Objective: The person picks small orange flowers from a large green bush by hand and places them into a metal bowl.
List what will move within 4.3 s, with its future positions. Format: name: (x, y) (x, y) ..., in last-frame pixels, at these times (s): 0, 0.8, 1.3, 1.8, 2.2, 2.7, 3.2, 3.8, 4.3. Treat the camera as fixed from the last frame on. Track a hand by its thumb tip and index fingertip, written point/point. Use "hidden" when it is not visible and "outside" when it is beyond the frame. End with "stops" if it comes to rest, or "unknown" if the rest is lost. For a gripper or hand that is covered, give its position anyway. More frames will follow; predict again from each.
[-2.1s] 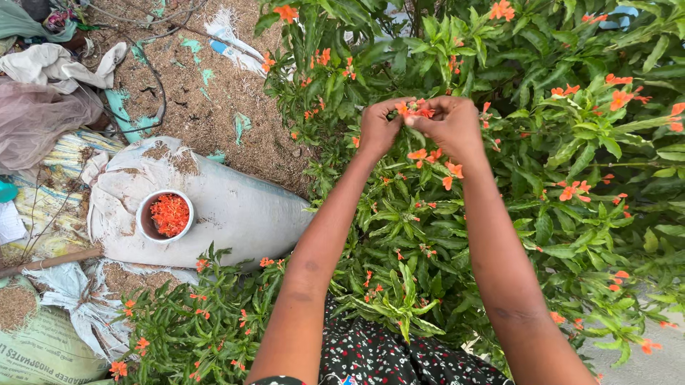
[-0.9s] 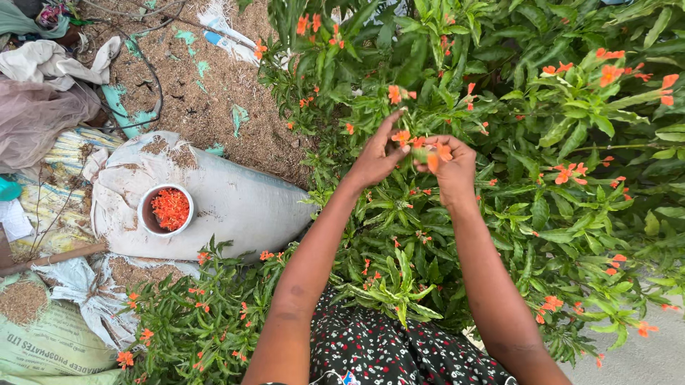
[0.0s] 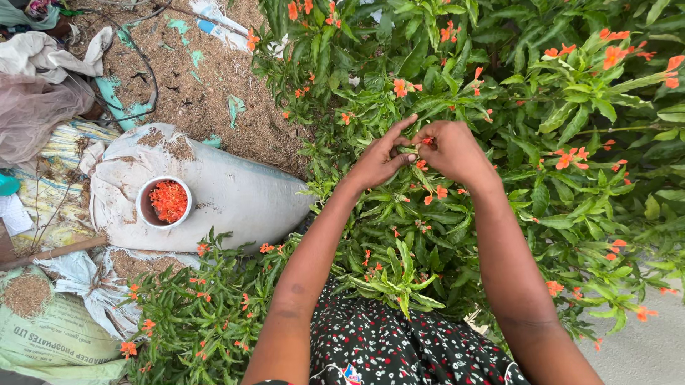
bunch of small orange flowers: (427, 140) (444, 166) (431, 148) (442, 130) (402, 116) (366, 92) (373, 106) (378, 100) (377, 111)
left hand: (417, 160)/(415, 114) (409, 138)/(408, 110) (401, 135)/(394, 110) (305, 38)/(291, 29) (331, 42)/(333, 18) (352, 107)/(361, 82) (353, 101)/(357, 83) (344, 93)/(331, 66) (351, 107)/(351, 93)
right hand: (422, 151)/(418, 142) (424, 173)/(436, 157) (426, 151)/(423, 144) (434, 129)/(433, 123) (399, 126)/(398, 119) (365, 92)/(364, 90) (370, 102)/(373, 98) (377, 100)/(379, 99) (377, 110)/(377, 104)

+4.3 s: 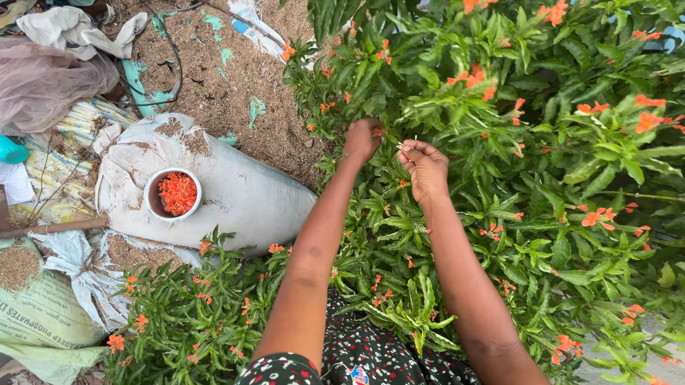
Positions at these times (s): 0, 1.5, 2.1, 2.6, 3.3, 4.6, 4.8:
bunch of small orange flowers: (406, 150) (262, 205) (215, 205) hidden hidden hidden hidden
bunch of small orange flowers: hidden hidden hidden hidden hidden (406, 206) (422, 215)
left hand: (378, 138)/(381, 125) (234, 223)/(238, 229) (194, 206)/(206, 204) (199, 203)/(214, 187) (348, 3)/outside (395, 173)/(396, 159) (396, 185)/(396, 171)
right hand: (406, 149)/(407, 143) (254, 199)/(259, 205) (205, 194)/(212, 192) (262, 186)/(261, 180) outside (410, 205)/(406, 200) (428, 216)/(425, 213)

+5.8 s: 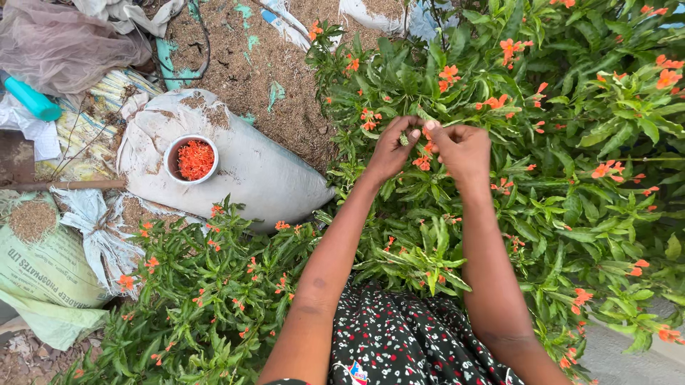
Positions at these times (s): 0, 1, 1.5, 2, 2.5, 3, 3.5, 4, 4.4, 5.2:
bunch of small orange flowers: (431, 137) (443, 90) (441, 93) hidden hidden hidden (420, 68) (421, 72) (459, 91) outside
handful of orange flowers: hidden hidden hidden hidden hidden hidden hidden (407, 124) (397, 121) (584, 92)
left hand: (421, 133)/(422, 123) (405, 154)/(404, 149) (400, 159)/(400, 153) (422, 178)/(435, 153) (443, 190)/(455, 170) (447, 192)/(455, 163) (419, 137)/(402, 121) (410, 127)/(407, 119) (404, 120)/(392, 122) (596, 96)/(604, 88)
right hand: (431, 125)/(434, 141) (430, 102)/(438, 94) (441, 89)/(436, 88) (389, 107)/(378, 107) (380, 112)/(364, 111) (400, 112)/(390, 113) (423, 72)/(414, 72) (424, 74)/(415, 74) (461, 89)/(457, 79) outside

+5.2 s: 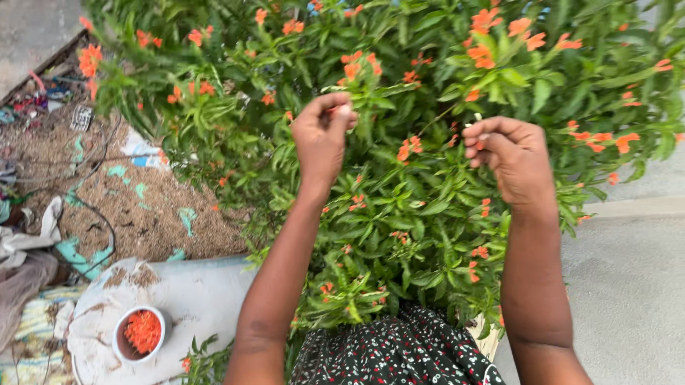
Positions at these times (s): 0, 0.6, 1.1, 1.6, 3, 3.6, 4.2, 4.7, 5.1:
bunch of small orange flowers: (478, 137) (673, 34) outside hidden outside outside outside outside outside
handful of orange flowers: (335, 109) outside outside outside hidden hidden hidden hidden hidden
left hand: (345, 107)/(346, 98) outside outside outside outside outside outside outside unknown
right hand: (483, 136)/(473, 132) (679, 40)/(666, 37) outside outside outside outside outside outside outside

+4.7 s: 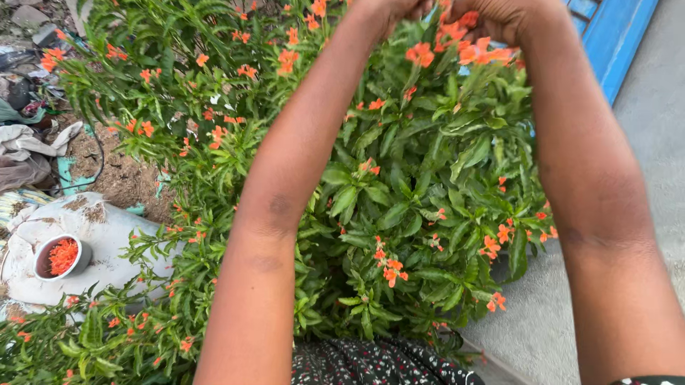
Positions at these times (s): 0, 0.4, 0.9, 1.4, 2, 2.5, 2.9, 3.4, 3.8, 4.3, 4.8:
bunch of small orange flowers: (464, 20) (552, 85) (641, 151) (592, 130) (606, 116) (606, 121) (584, 122) (600, 124) (602, 173) (569, 186) (577, 179)
right hand: (449, 23)/(446, 18) (580, 69)/(579, 62) (646, 145)/(646, 141) (579, 128)/(586, 130) (606, 118)/(607, 114) (613, 121)/(611, 117) (579, 123)/(580, 125) (608, 126)/(609, 121) (590, 173)/(587, 169) (582, 172)/(579, 172) (584, 180)/(584, 176)

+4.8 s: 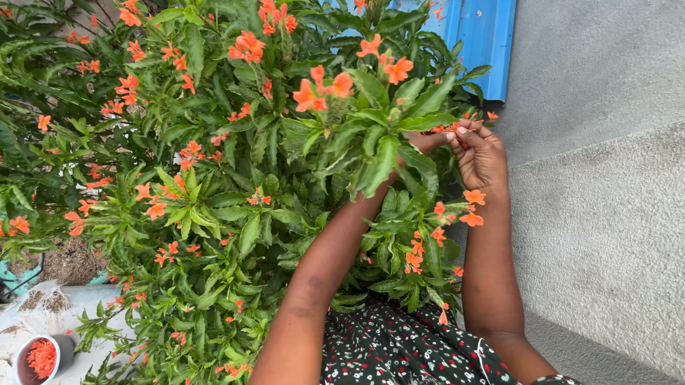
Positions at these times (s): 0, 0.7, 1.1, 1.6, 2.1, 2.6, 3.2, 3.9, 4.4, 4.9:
bunch of small orange flowers: (457, 128) (474, 174) (482, 185) (468, 210) (449, 218) (433, 216) (467, 210) (465, 245) (457, 276) (419, 242)
handful of orange flowers: hidden (426, 130) (435, 165) (416, 210) (383, 201) (383, 212) (364, 195) (419, 300) (389, 188) (319, 175)
left hand: (447, 134)/(449, 127) (434, 132)/(434, 133) (456, 181)/(451, 173) (431, 216)/(431, 206) (395, 205)/(404, 201) (400, 217)/(395, 206) (384, 199)/(385, 194) (436, 327)/(444, 325) (403, 199)/(408, 196) (334, 169)/(337, 167)
right hand: (463, 128)/(462, 123) (473, 185)/(470, 175) (468, 190)/(471, 178) (464, 211)/(471, 201) (439, 215)/(441, 208) (416, 210)/(415, 206) (461, 214)/(466, 210) (454, 249)/(451, 246) (450, 277)/(451, 273) (406, 244)/(406, 236)

